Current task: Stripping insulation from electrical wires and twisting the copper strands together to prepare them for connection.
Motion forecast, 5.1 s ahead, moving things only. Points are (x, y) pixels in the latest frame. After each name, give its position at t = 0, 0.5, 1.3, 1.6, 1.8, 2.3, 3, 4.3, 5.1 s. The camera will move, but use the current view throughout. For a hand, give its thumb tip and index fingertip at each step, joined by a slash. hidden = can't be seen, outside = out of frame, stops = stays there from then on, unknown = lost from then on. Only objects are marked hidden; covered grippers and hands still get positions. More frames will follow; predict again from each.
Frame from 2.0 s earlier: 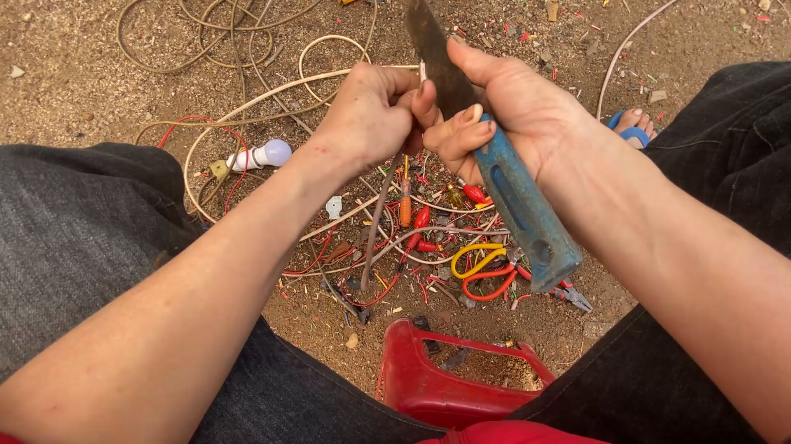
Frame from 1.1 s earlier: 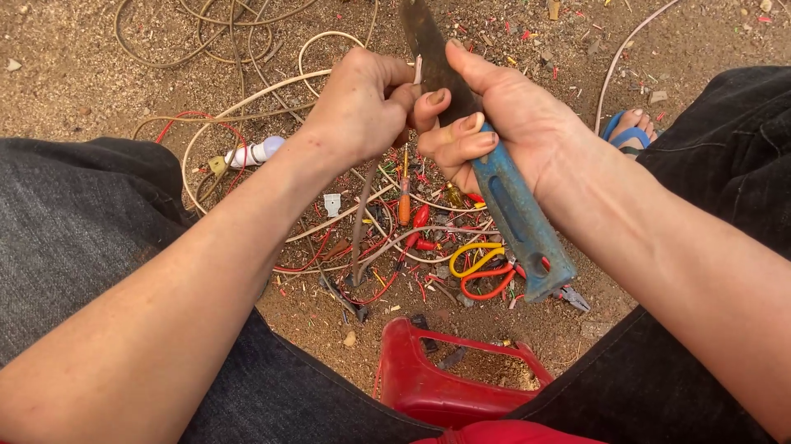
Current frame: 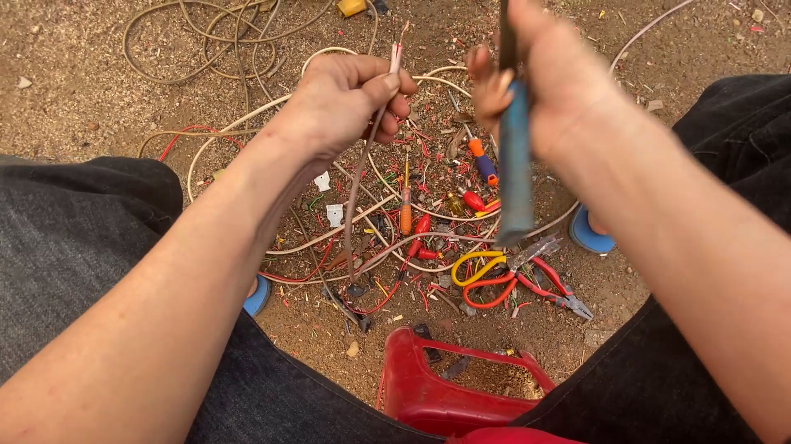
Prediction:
blue-handled knife: (513, 117) (508, 244) (513, 265) stops
pale pink two-core cable: (355, 185) (347, 190) (343, 184) (347, 169) (349, 160) (342, 159) (329, 218) (356, 170) (371, 164)
left hand: (393, 83)/(415, 91) (389, 93)/(407, 102) (378, 65)/(375, 58) (370, 50)/(377, 49) (385, 25)/(370, 21) (385, 3)/(376, 20) (380, 56)/(374, 62) (371, 15)/(386, 69) outside/(372, 62)
right hand: outside/(508, 34) (503, 228)/(538, 205) (426, 64)/(406, 80) (361, 18)/(360, 44) (369, 6)/(390, 21) (376, 43)/(376, 59) (378, 84)/(383, 75) outside/(381, 45) (365, 13)/(388, 56)

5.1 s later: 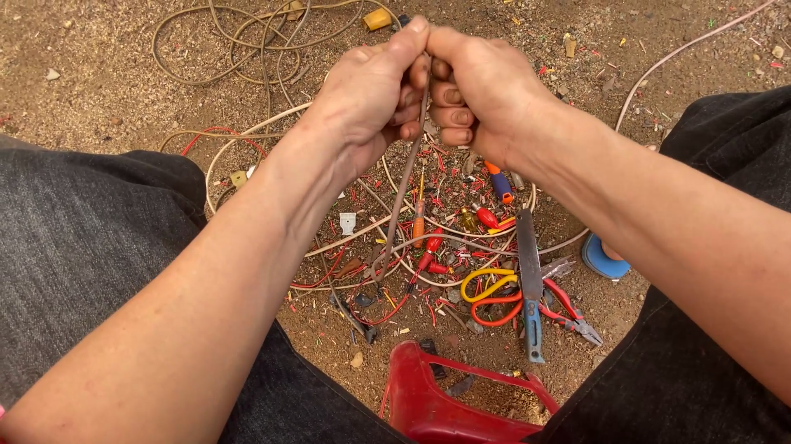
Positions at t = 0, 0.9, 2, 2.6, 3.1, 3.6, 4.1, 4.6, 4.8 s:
pale pink two-core cable: (405, 179) (403, 178) (395, 180) (391, 198) (415, 214) (396, 240) (371, 245) (365, 259) (362, 247)
left hand: (425, 18)/(417, 80) outside/(416, 58) (407, 13)/(417, 61) (416, 36)/(422, 92) (422, 83)/(422, 97) (413, 119)/(409, 135) (414, 59)/(436, 93) (419, 55)/(438, 102) (432, 35)/(445, 97)
right hand: (413, 33)/(434, 75) (421, 11)/(451, 53) outside/(440, 61) (414, 58)/(416, 73) (413, 82)/(418, 92) (413, 117)/(410, 137) (415, 50)/(420, 94) (420, 42)/(386, 56) (426, 28)/(390, 50)

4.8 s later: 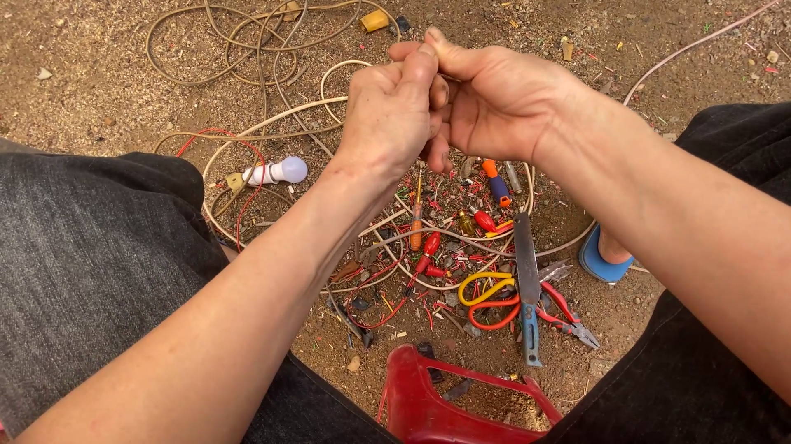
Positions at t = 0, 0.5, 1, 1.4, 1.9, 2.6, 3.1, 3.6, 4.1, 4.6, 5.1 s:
pale pink two-core cable: (361, 257) (368, 253) (368, 260) (384, 199) (468, 200) (469, 200) (435, 186) (425, 190) (423, 191) (417, 204) (387, 235)
left hand: (434, 43)/(446, 106) (443, 39)/(449, 107) (434, 57)/(447, 107) (405, 25)/(386, 52) (419, 21)/(396, 65) (435, 39)/(410, 72) outside/(395, 60) (396, 35)/(406, 64) (397, 38)/(403, 67) (399, 51)/(420, 87) (432, 33)/(450, 71)
right hand: (427, 35)/(390, 56) (428, 32)/(415, 59) (429, 37)/(423, 76) (408, 48)/(380, 70) (419, 45)/(439, 59) (428, 54)/(418, 71) (413, 18)/(412, 48) (405, 37)/(407, 55) (416, 20)/(408, 53) (406, 48)/(414, 73) (414, 48)/(423, 47)

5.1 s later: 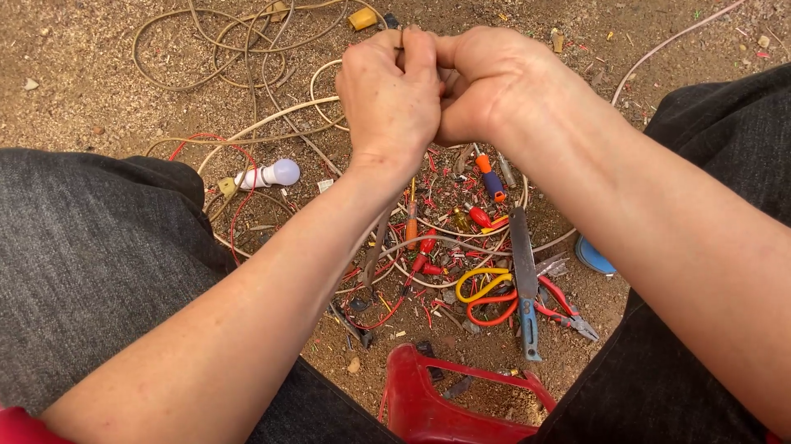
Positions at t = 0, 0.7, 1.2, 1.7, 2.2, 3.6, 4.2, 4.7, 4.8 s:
pale pink two-core cable: (379, 234) (386, 184) (371, 188) (356, 191) (382, 201) (394, 243) (393, 235) stops
left hand: (415, 28)/(436, 66) (402, 39)/(425, 71) (419, 40)/(425, 72) (413, 43)/(405, 85) (430, 44)/(408, 94) (421, 105)/(426, 139) (421, 97)/(409, 121) (408, 85)/(408, 123) (406, 85)/(407, 125)
right hand: (400, 44)/(408, 43) (420, 32)/(424, 44) (414, 32)/(425, 49) (408, 30)/(432, 67) (420, 65)/(443, 115) (430, 98)/(437, 158) (415, 88)/(427, 131) (413, 72)/(430, 137) (404, 77)/(432, 138)

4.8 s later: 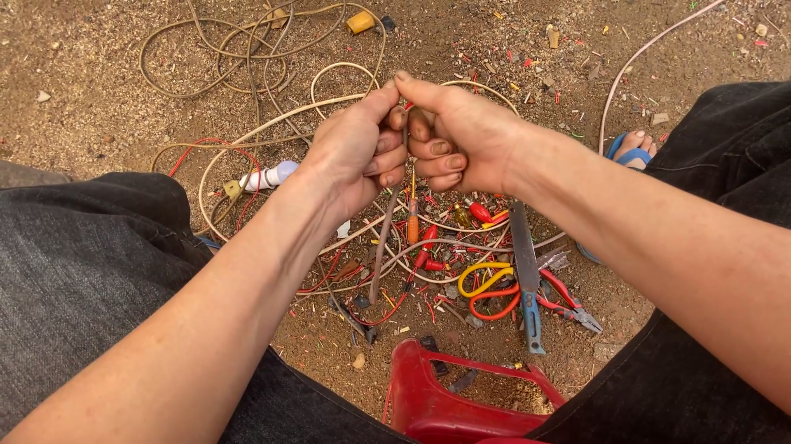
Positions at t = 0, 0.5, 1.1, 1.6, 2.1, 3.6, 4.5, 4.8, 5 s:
pale pink two-core cable: (388, 222) (385, 224) (396, 237) (393, 247) (362, 261) (360, 249) (360, 283) (365, 250) (378, 247)
left hand: (394, 82)/(396, 120) (399, 72)/(397, 116) (428, 116)/(425, 143) (415, 117)/(430, 146) (407, 113)/(423, 141) (377, 131)/(394, 152) (404, 124)/(420, 148) (395, 119)/(408, 151) (393, 112)/(405, 137)
right hand: (391, 74)/(419, 131) (398, 91)/(412, 125) (449, 70)/(435, 115) (429, 100)/(417, 150) (412, 101)/(389, 131) (390, 108)/(373, 136) (399, 110)/(389, 143) (398, 114)/(392, 149) (403, 102)/(397, 138)

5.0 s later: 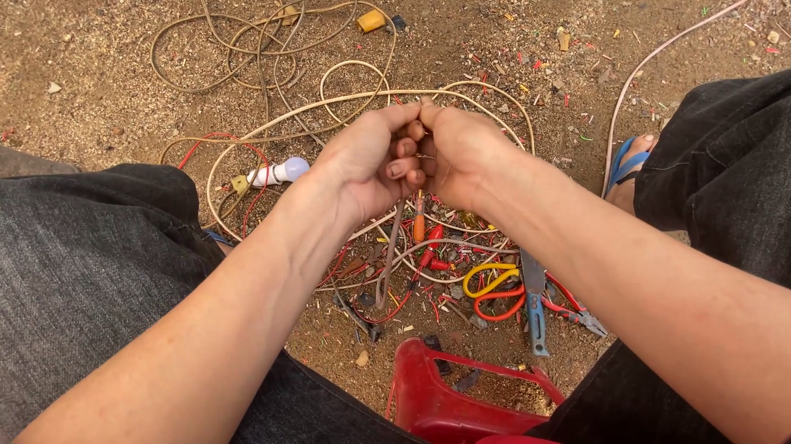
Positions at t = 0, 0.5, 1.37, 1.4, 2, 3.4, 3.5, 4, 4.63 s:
pale pink two-core cable: (393, 241) (379, 259) (385, 248) (385, 248) (392, 229) (399, 179) (411, 179) (423, 190) (411, 192)
left hand: (413, 106)/(424, 131) (430, 112)/(439, 137) (435, 103)/(446, 131) (436, 100)/(445, 130) (427, 94)/(436, 120) (417, 45)/(416, 36) (413, 49)/(419, 34) (416, 61)/(404, 61) (417, 71)/(395, 53)
right hand: (422, 96)/(416, 133) (419, 95)/(409, 129) (425, 82)/(412, 108) (424, 82)/(411, 109) (422, 77)/(408, 98) (420, 55)/(429, 70) (425, 58)/(425, 75) (421, 86)/(441, 92) (427, 79)/(444, 87)

